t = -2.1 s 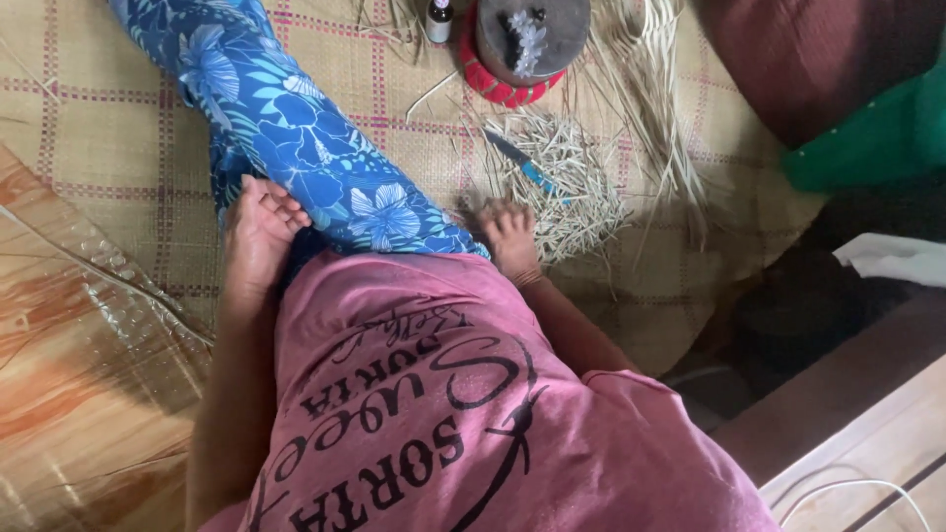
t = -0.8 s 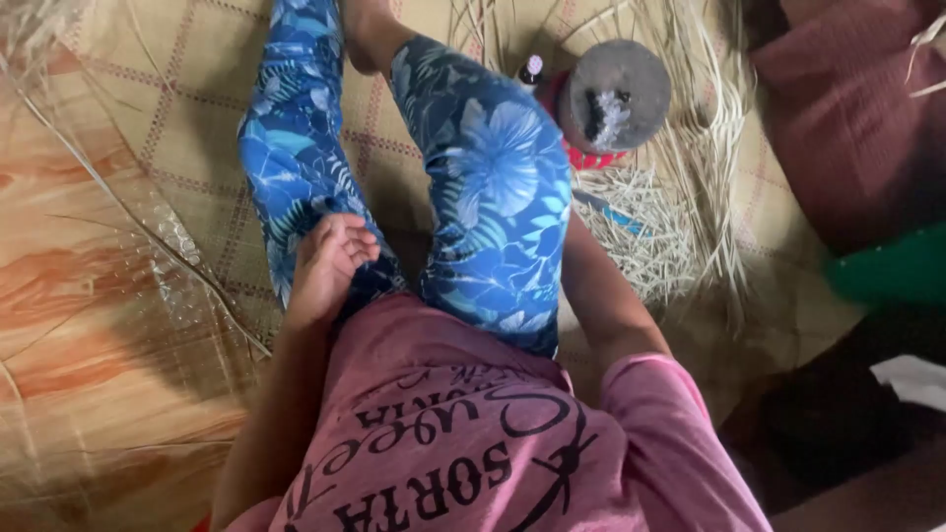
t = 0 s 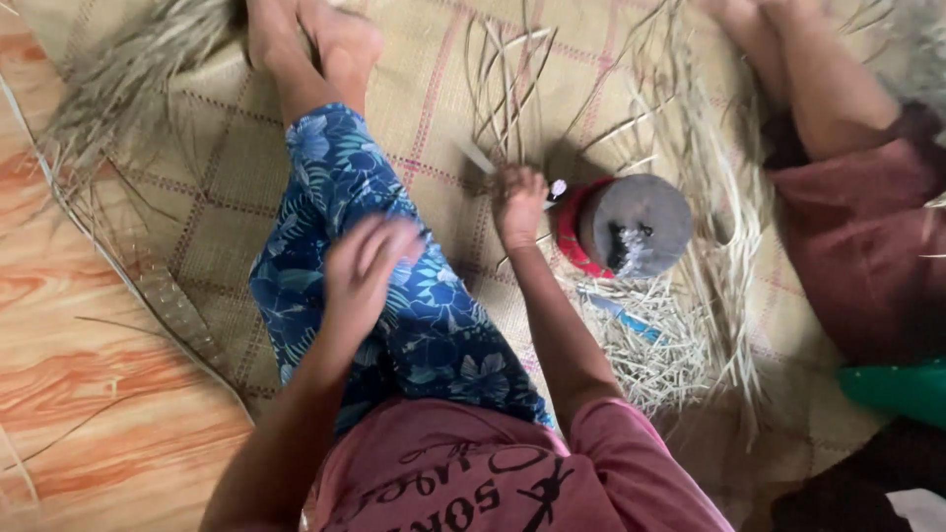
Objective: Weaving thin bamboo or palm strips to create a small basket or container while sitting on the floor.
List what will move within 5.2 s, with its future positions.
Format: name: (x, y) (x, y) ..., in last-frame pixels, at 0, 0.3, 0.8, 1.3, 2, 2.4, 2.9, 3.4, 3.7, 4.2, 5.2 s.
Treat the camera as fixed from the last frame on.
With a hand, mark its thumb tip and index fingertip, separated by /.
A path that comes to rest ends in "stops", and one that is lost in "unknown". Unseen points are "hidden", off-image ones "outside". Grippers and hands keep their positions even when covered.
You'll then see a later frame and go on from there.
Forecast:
long pale palm strip: (482, 160) (507, 172) (496, 191) (473, 230) (588, 200) (610, 182) (734, 226) (912, 371) (569, 126) (524, 193) (524, 193)
gray fluffy clump: (631, 247) (631, 247) (631, 247) (631, 247) (631, 247) (631, 247) (631, 247) (631, 247) (631, 247) (631, 247) (670, 241)
left hand: (410, 234)/(407, 228) (488, 195)/(493, 181) (457, 181)/(458, 180) (427, 168)/(430, 174) (510, 283)/(515, 272) (496, 266)/(500, 266) (544, 325)/(545, 326) (554, 348)/(559, 344) (533, 333)/(503, 262) (419, 166)/(414, 163) (344, 220)/(319, 202)
right hand: (502, 186)/(499, 181) (514, 197)/(498, 197) (499, 217)/(490, 223) (566, 378)/(562, 385) (558, 225)/(533, 231) (614, 259)/(564, 276) (593, 288)/(570, 276) (739, 335)/(671, 320) (508, 156)/(504, 144) (516, 282)/(508, 273) (669, 316)/(663, 289)

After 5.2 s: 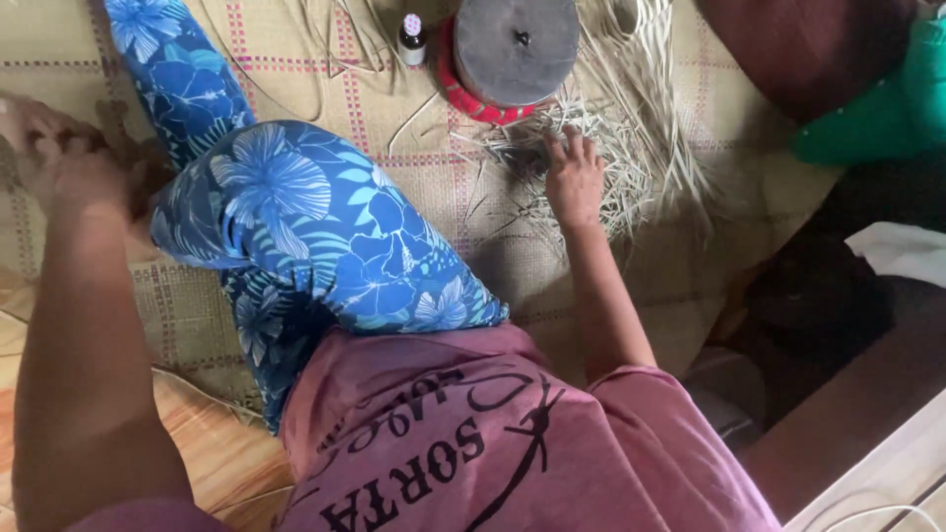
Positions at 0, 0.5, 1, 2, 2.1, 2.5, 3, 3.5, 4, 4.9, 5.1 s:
small woven palm basket: hidden hidden outside (744, 54) (727, 63) (549, 12) (259, 114) (171, 210) (208, 216) (182, 239) (186, 227)
gray fluffy clump: (528, 94) (545, 74) (359, 93) stops
black-handled weaving awl: hidden hidden hidden hidden hidden outside (472, 225) hidden hidden hidden hidden
left hand: (146, 159)/(98, 145) (164, 170)/(123, 158) (137, 155)/(136, 150) (676, 107)/(684, 100) (663, 117)/(667, 110) (496, 51)/(502, 46) (205, 173)/(194, 140) (43, 282)/(55, 260) (100, 330)/(92, 298) (142, 297)/(145, 287) (136, 302)/(149, 298)
right hand: (562, 165)/(549, 136) (560, 91)/(573, 46) (710, 209)/(706, 197) outside outside outside (488, 131)/(450, 110) (266, 250)/(293, 106) (249, 209)/(327, 143) (258, 266)/(292, 177) (298, 234)/(283, 138)

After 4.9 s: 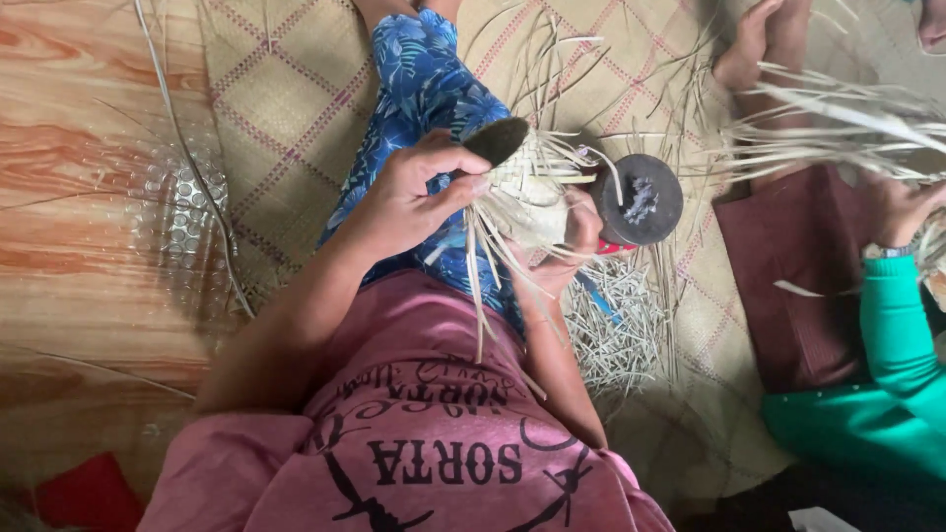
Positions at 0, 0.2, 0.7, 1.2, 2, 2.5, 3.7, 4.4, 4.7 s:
small woven palm basket: (520, 180) (516, 179) (507, 183) (513, 187) (496, 175) (507, 169) (495, 163) (478, 185) (479, 179)
black-handled weaving awl: hidden hidden hidden hidden (586, 276) hidden (511, 241) (522, 235) (521, 236)
left hand: (483, 187)/(488, 184) (479, 186)/(484, 190) (473, 179)/(480, 195) (468, 189)/(473, 198) (464, 179)/(483, 171) (487, 193)/(505, 185) (461, 184)/(490, 174) (468, 165)/(491, 152) (465, 169)/(490, 151)
right hand: (494, 230)/(574, 201) (530, 232)/(564, 184) (515, 232)/(556, 192) (503, 245)/(570, 204) (613, 249)/(598, 230) (525, 215)/(520, 207) (512, 197)/(516, 192) (524, 194)/(537, 185) (524, 197)/(536, 190)

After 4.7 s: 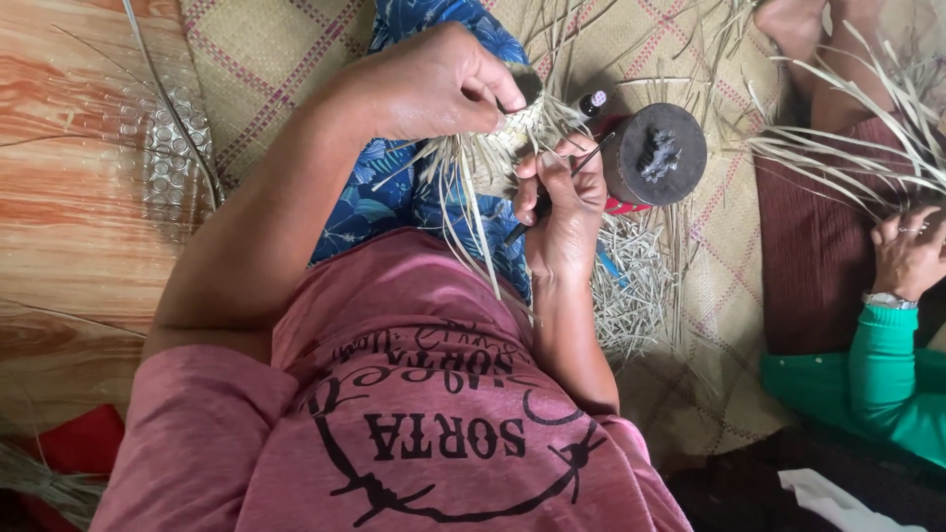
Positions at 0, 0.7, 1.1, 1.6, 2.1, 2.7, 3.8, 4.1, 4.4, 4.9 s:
small woven palm basket: (503, 133) (512, 142) (514, 141) (512, 142) (508, 147) (503, 150) (488, 153) (461, 154) (487, 139) (485, 137)
black-handled weaving awl: (545, 201) (596, 179) (582, 181) (566, 184) (571, 178) (560, 201) (545, 189) (542, 219) (534, 214) (519, 203)
left hand: (487, 120)/(517, 100) (493, 133)/(496, 143) (497, 123)/(509, 129) (501, 127)/(512, 130) (499, 144)/(514, 143) (492, 145)/(502, 142) (466, 144)/(479, 138) (453, 158)/(457, 157) (440, 173)/(462, 163) (450, 170)/(473, 148)
right hand: (552, 157)/(566, 149) (566, 159)/(586, 148) (555, 179)/(543, 162) (528, 159)/(539, 148) (541, 176)/(537, 169) (529, 190)/(528, 184) (527, 180)/(526, 176) (562, 176)/(549, 171) (652, 197)/(638, 167) (492, 183)/(495, 183)

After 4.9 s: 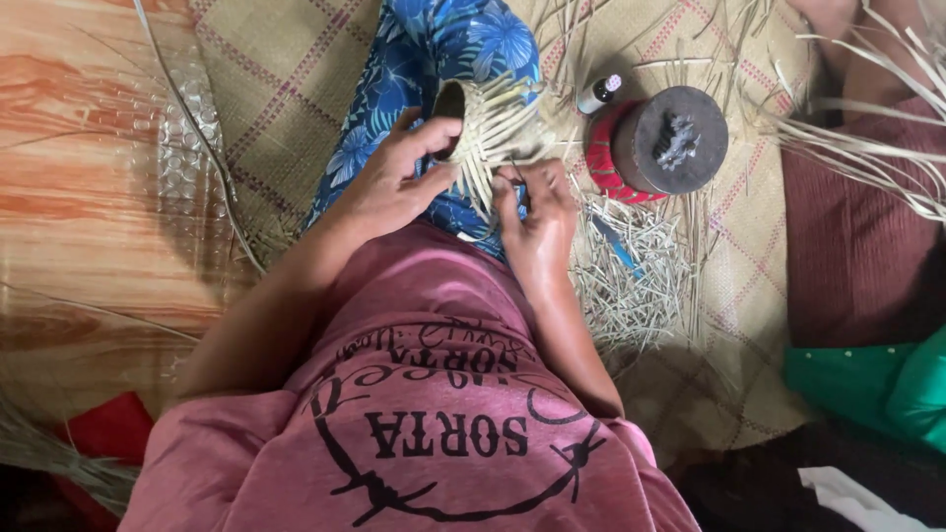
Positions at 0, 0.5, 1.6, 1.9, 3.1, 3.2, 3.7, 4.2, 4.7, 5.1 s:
small woven palm basket: (485, 130) (499, 131) (513, 153) (506, 158) (520, 139) (520, 138) (521, 139) stops
black-handled weaving awl: (522, 198) (531, 216) (551, 209) (560, 189) hidden hidden hidden hidden hidden hidden
left hand: (449, 165)/(472, 142) (469, 163)/(500, 144) (474, 164)/(501, 150) (465, 163)/(506, 134) (511, 111)/(503, 120) (510, 116)/(504, 122) (515, 124)/(509, 123) stops
right hand: (493, 178)/(496, 178) (504, 188)/(495, 182) (524, 184)/(530, 164) (528, 170)/(535, 165) (606, 174)/(601, 167) (590, 181)/(585, 173) (569, 177)/(566, 161) (560, 175)/(552, 159) stops

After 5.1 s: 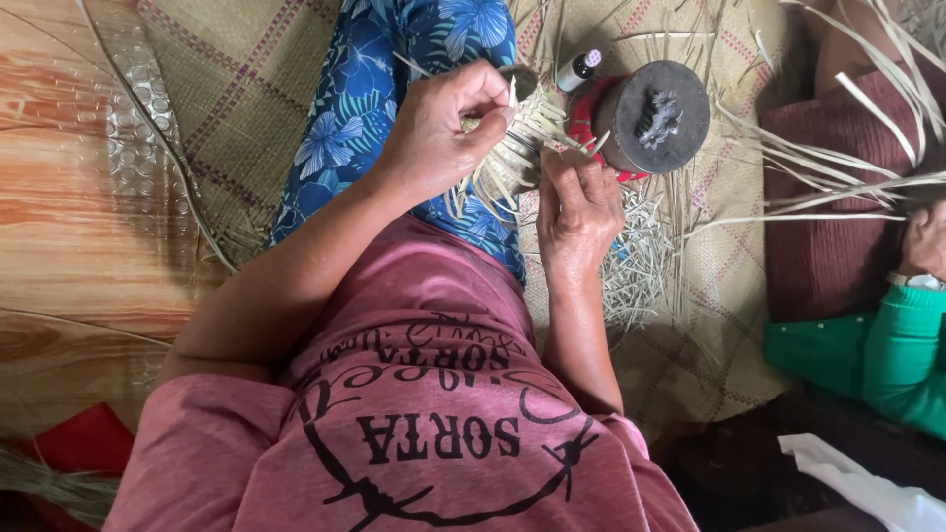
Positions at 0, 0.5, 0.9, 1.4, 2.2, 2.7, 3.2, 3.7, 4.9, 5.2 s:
small woven palm basket: (520, 126) (520, 126) (516, 131) (512, 123) (484, 136) stops
left hand: (507, 114)/(504, 114) (504, 114)/(503, 112) (507, 122)/(505, 121) (495, 125)/(499, 116) (432, 150)/(436, 153) (438, 152)/(445, 146) (443, 158)/(446, 150) (440, 156)/(444, 146) (457, 154)/(456, 147) (457, 154)/(453, 134)
right hand: (549, 164)/(547, 152) (547, 159)/(547, 152) (523, 158)/(528, 149) (510, 160)/(514, 153) (485, 177)/(482, 174) (490, 174)/(491, 166) stops

